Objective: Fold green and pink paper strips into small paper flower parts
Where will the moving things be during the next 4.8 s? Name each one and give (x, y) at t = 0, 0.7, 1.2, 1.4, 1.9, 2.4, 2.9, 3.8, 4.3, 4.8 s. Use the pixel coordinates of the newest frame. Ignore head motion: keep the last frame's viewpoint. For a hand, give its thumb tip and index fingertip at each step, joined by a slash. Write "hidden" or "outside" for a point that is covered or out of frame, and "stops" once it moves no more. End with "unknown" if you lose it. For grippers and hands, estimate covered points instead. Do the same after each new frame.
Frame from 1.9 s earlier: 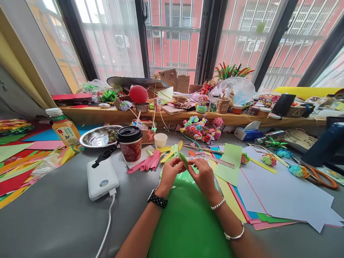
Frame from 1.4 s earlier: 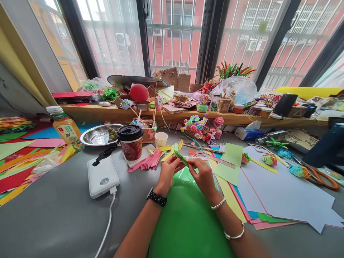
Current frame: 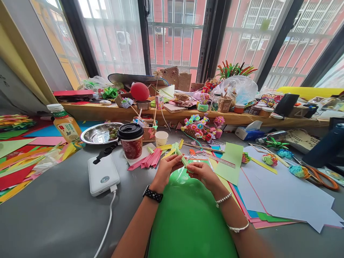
folded green paper strips: (181, 157) (182, 159) (180, 157) (179, 155) (177, 153) (169, 155) (140, 147) (156, 151) (176, 156) (176, 159)
folded pink paper strips: hidden hidden hidden hidden hidden hidden hidden (167, 149) (192, 159) (192, 159)
left hand: (183, 157)/(185, 154) (185, 158)/(186, 155) (183, 157)/(182, 157) (183, 157)/(181, 158) (185, 156)/(183, 157) (173, 153)/(179, 157) (145, 146)/(149, 146) (164, 154)/(161, 157) (187, 161)/(185, 162) (186, 163)/(184, 165)
right hand: (187, 167)/(186, 169) (187, 169)/(187, 168) (187, 166)/(181, 160) (187, 167)/(181, 160) (189, 165)/(182, 158) (181, 171)/(174, 163) (184, 167)/(181, 162) (185, 165)/(182, 163) (191, 160)/(188, 163) (191, 159)/(189, 162)

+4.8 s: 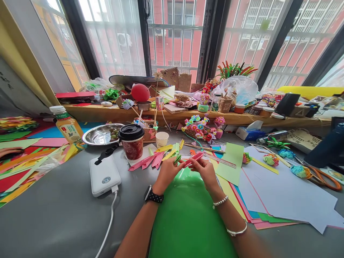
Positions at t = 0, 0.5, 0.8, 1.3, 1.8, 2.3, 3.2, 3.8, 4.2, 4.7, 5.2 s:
folded green paper strips: (177, 159) (153, 153) (152, 153) (173, 157) (176, 159) (171, 156) (181, 163) stops
left hand: (187, 163)/(184, 166) (154, 157)/(153, 158) (151, 158)/(151, 159) (189, 162)/(184, 165) (190, 165)/(190, 168) (178, 157)/(176, 161) (188, 163)/(185, 170) (186, 165)/(185, 171) (187, 165)/(187, 171) (191, 165)/(191, 170) (192, 167)/(192, 172)

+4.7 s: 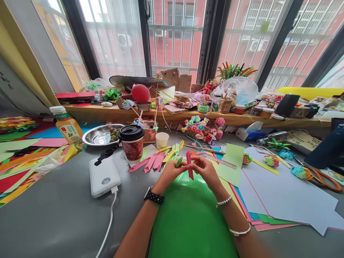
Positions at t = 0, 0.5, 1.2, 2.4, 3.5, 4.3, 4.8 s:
folded pink paper strips: (190, 165) (193, 166) (192, 172) (193, 172) (191, 169) (191, 165) (190, 165)
left hand: (191, 166)/(191, 171) (193, 168)/(193, 173) (195, 175)/(190, 180) (196, 173)/(195, 180) (192, 167)/(194, 175) (192, 169)/(192, 171) (192, 170)/(192, 175)
right hand: (189, 165)/(190, 161) (191, 165)/(193, 167) (192, 164)/(188, 157) (197, 158)/(193, 157) (198, 159)/(195, 153) (194, 161)/(189, 154) (193, 162)/(190, 153)

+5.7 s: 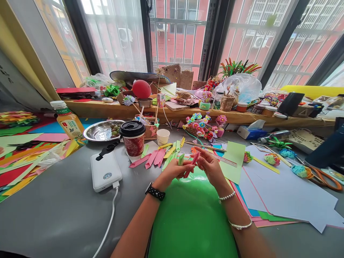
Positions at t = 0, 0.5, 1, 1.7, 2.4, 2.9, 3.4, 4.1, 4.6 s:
folded pink paper strips: (192, 163) (192, 170) (192, 170) (196, 160) (188, 171) (188, 171) (193, 171) (195, 175) (194, 165)
left hand: (195, 166)/(193, 173) (197, 167)/(197, 177) (196, 164)/(197, 175) (187, 158)/(186, 157) (184, 152)/(185, 157) (187, 156)/(192, 158) (185, 155)/(186, 155) (182, 153)/(183, 151) (188, 157)/(191, 152)
right hand: (197, 157)/(194, 149) (195, 158)/(196, 161) (195, 157)/(197, 161) (198, 154)/(196, 156) (187, 169)/(185, 171) (187, 170)/(183, 169) (193, 166)/(189, 166) (194, 173)/(190, 175) (195, 160)/(191, 161)

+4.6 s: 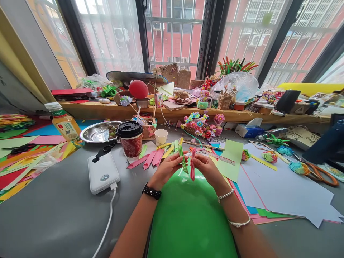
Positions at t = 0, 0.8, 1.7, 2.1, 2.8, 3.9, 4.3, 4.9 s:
folded green paper strips: (183, 160) (182, 160) (182, 160) (186, 163) (187, 165) (186, 166) (187, 163) (187, 162)
left hand: (186, 157)/(189, 152) (187, 157)/(190, 154) (186, 157)/(187, 156) (189, 158)/(189, 158) (191, 162)/(191, 162) (192, 168)/(194, 171) (192, 167)/(191, 172) (192, 165)/(193, 168)

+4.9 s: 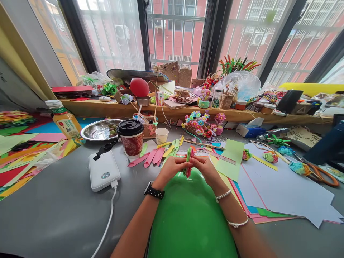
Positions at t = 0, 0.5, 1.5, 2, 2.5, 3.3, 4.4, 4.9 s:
folded pink paper strips: (190, 163) (191, 164) (190, 158) (189, 160) (187, 159) (187, 160) (188, 156) (190, 156)
left hand: (193, 164)/(193, 167) (192, 162)/(194, 169) (188, 164)/(192, 160) (190, 163)/(191, 157) (189, 162)/(189, 154) (188, 162)/(188, 157) (187, 159)/(187, 152) (187, 157)/(187, 154)
right hand: (190, 159)/(185, 160) (191, 159)/(186, 160) (191, 160)/(190, 158) (194, 158)/(192, 157) (196, 156)/(195, 155) (194, 157)/(193, 156) (196, 156)/(195, 153) (197, 155)/(195, 154)

